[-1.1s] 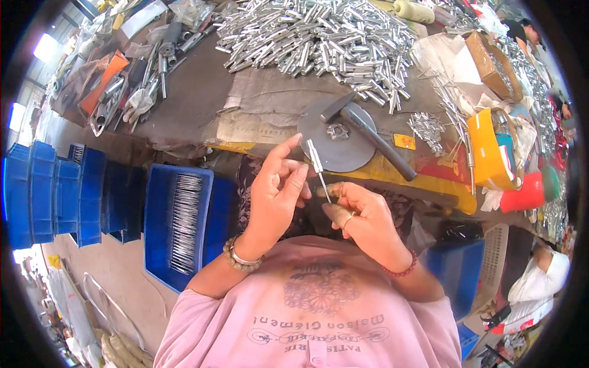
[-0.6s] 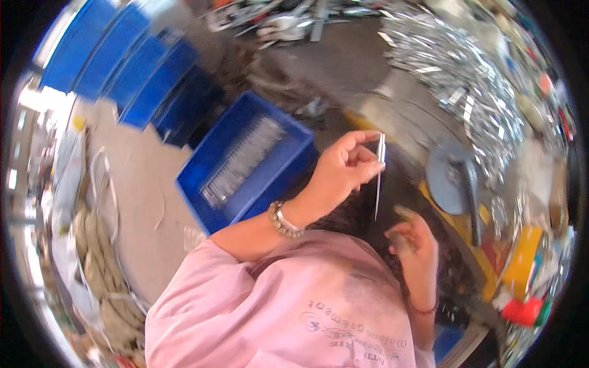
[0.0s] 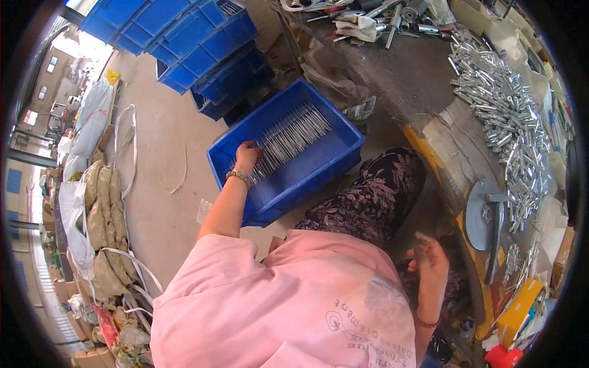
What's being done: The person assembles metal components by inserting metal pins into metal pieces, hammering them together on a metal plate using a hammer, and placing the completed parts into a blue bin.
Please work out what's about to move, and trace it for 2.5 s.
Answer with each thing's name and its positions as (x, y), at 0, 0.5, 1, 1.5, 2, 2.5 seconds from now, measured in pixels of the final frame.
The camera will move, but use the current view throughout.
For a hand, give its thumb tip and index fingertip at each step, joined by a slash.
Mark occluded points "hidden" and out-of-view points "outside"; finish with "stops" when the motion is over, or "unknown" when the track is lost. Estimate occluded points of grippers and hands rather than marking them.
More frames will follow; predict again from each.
short metal sleeve: hidden hidden hidden (453, 96) (473, 199) (468, 205)
left hand: (261, 147)/(256, 142) (264, 138)/(257, 135) (440, 90)/(443, 83) (449, 96)/(447, 90) (467, 195)/(471, 190) (464, 200)/(467, 195)
right hand: (418, 247)/(417, 236) (417, 249)/(414, 238) (421, 255)/(423, 239) (503, 296)/(509, 291) (504, 287)/(517, 281) (499, 297)/(511, 290)

